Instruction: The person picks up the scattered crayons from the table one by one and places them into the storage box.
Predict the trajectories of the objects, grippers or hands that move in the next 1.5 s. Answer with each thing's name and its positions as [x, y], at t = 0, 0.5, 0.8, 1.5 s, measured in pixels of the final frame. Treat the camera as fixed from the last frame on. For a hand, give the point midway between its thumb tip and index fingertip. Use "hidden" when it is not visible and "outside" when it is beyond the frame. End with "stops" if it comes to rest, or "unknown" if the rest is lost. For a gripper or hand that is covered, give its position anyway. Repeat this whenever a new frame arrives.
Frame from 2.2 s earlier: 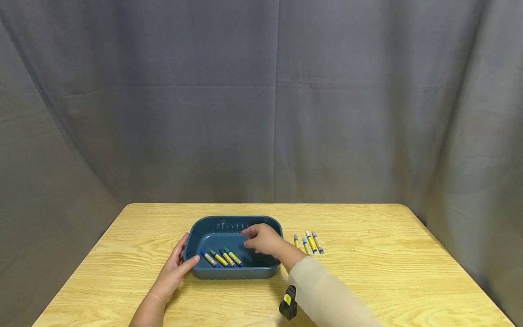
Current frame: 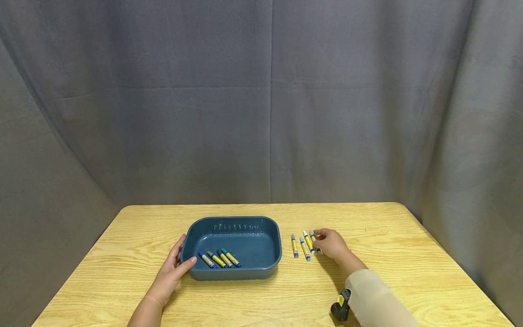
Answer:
pale gray crayon with yellow wrapper: [315, 242] [314, 241] [314, 239] [301, 220]
right hand: [312, 234] [312, 234] [313, 231] [300, 213]

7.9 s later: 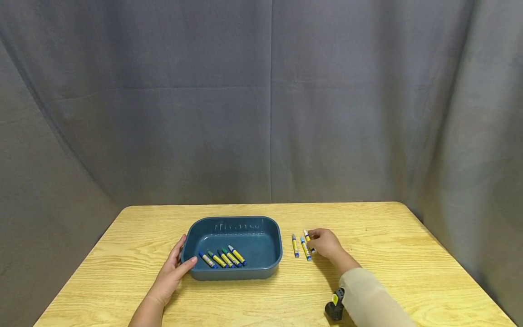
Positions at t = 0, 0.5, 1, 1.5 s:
white crayon with yellow wrapper: [309, 242] [310, 241] [306, 230] [289, 219]
right hand: [306, 235] [308, 233] [304, 223] [289, 212]

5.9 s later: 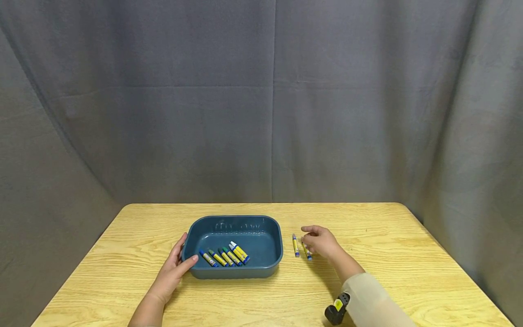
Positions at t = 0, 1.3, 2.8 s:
light blue crayon with yellow wrapper: [306, 249] [307, 248] [284, 222]

